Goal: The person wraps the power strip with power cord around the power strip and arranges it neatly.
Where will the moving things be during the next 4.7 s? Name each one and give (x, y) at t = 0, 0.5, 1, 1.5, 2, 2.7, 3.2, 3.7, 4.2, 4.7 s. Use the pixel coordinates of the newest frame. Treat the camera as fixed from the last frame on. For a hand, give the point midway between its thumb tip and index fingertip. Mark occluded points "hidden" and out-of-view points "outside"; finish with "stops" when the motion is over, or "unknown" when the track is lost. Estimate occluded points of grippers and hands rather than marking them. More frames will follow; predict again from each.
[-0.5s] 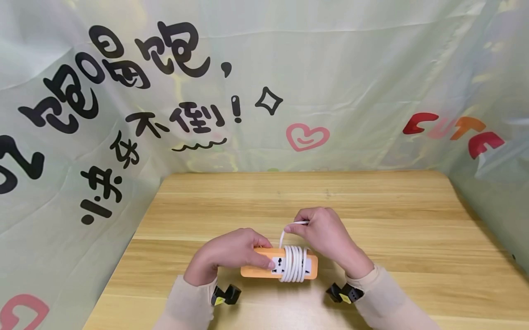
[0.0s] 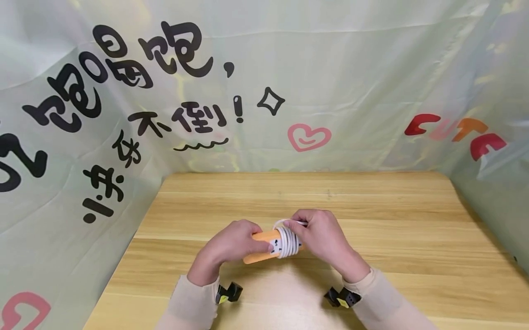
orange power strip with white cord: (274, 246) (266, 216) (265, 206) (262, 198) (253, 190) (244, 184) (235, 179) (260, 207) (274, 248) (284, 270)
left hand: (271, 252) (264, 223) (264, 213) (260, 206) (252, 197) (243, 191) (235, 186) (256, 212) (268, 252) (275, 271)
right hand: (291, 227) (286, 229) (286, 228) (283, 232) (284, 234) (286, 232) (289, 219) (292, 231) (302, 235) (292, 238)

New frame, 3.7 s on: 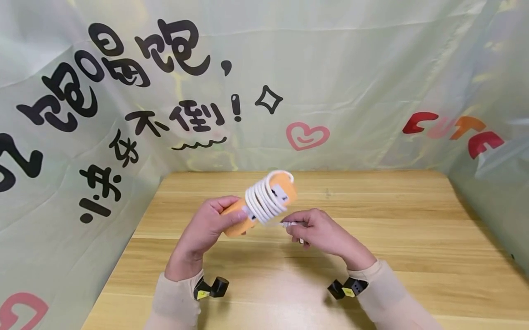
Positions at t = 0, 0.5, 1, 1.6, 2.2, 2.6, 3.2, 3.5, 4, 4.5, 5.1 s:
orange power strip with white cord: (259, 206) (272, 247) (283, 269) (286, 275) (279, 244) (278, 236) (279, 214) (287, 220) (294, 233) stops
left hand: (254, 212) (266, 251) (274, 270) (279, 273) (285, 234) (283, 223) (276, 208) (283, 218) (292, 239) (288, 243) (281, 241)
right hand: (291, 230) (300, 234) (291, 237) (283, 240) (285, 228) (287, 218) (302, 208) (301, 214) (304, 219) stops

